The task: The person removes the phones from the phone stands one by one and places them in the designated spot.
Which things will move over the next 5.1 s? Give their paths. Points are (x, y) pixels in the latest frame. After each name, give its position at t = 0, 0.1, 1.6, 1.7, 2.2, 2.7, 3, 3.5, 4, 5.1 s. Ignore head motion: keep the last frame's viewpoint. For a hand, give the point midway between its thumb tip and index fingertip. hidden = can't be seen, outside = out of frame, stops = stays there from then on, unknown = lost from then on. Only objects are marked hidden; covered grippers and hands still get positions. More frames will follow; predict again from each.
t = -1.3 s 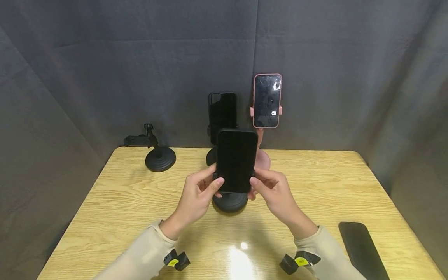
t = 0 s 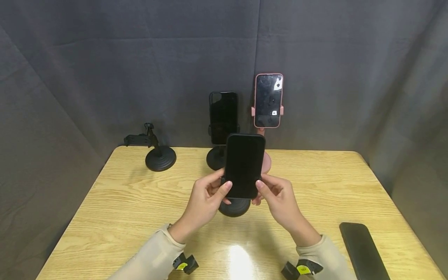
right hand: (252, 178) (252, 178) (239, 157) stops

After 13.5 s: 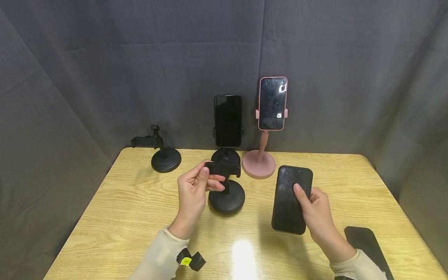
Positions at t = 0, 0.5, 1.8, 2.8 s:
black smartphone: (292, 199) (294, 206) (306, 219) hidden
black phone stand with round base: (226, 186) (214, 178) (199, 166) hidden
left hand: (213, 162) (198, 152) (183, 139) unknown
right hand: (289, 187) (290, 193) (301, 204) unknown

